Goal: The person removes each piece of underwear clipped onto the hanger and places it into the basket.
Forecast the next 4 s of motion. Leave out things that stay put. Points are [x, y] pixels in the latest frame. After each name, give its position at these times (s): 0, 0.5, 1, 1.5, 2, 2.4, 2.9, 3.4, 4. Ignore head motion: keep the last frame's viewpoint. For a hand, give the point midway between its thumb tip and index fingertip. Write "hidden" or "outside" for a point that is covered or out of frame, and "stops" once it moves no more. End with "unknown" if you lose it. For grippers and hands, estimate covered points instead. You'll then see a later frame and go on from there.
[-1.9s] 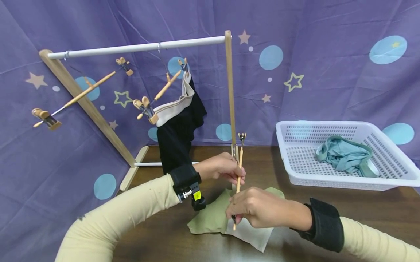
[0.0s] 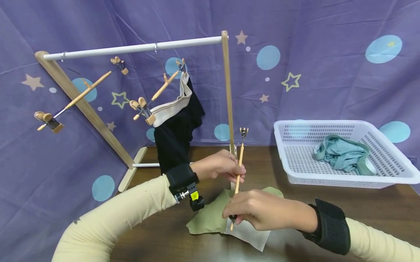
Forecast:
wooden clip hanger: [239, 172] [239, 170] [234, 164] [229, 160] [231, 158] [231, 159] [233, 161] [233, 166] [232, 168]
olive green underwear: [220, 215] [220, 215] [220, 215] [220, 215] [220, 215] [220, 215] [220, 215] [223, 212] [229, 209]
left hand: [240, 174] [241, 172] [236, 169] [230, 163] [233, 160] [232, 160] [234, 164] [234, 169] [232, 173]
right hand: [224, 219] [222, 223] [230, 208] [240, 193] [230, 200] [226, 208] [225, 218] [229, 220] [236, 212]

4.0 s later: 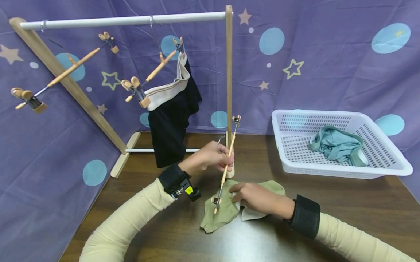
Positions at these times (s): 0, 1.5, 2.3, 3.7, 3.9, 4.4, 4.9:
olive green underwear: [235, 204] [270, 143] [311, 99] [315, 134] [313, 137] [312, 142] [312, 143]
right hand: [232, 201] [282, 135] [324, 88] [304, 123] [302, 129] [298, 138] [299, 139]

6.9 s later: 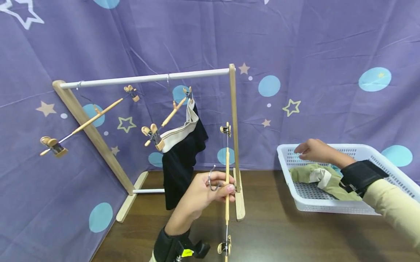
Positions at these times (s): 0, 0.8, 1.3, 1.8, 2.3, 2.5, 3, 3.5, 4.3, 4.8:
wooden clip hanger: [228, 182] [219, 176] [220, 175] [218, 173] [217, 170] [216, 167] [203, 149] [157, 123] [121, 124] [119, 127]
left hand: [230, 186] [220, 175] [220, 173] [219, 173] [218, 169] [218, 165] [206, 151] [162, 123] [123, 122] [120, 131]
right hand: [291, 156] [238, 128] [226, 131] [224, 134] stops

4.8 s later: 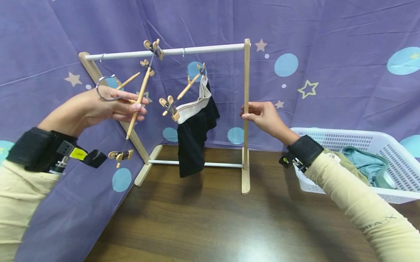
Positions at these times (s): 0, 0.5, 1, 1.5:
wooden clip hanger: [139, 101] [132, 103] [126, 103] hidden
left hand: [140, 105] [133, 106] [126, 108] unknown

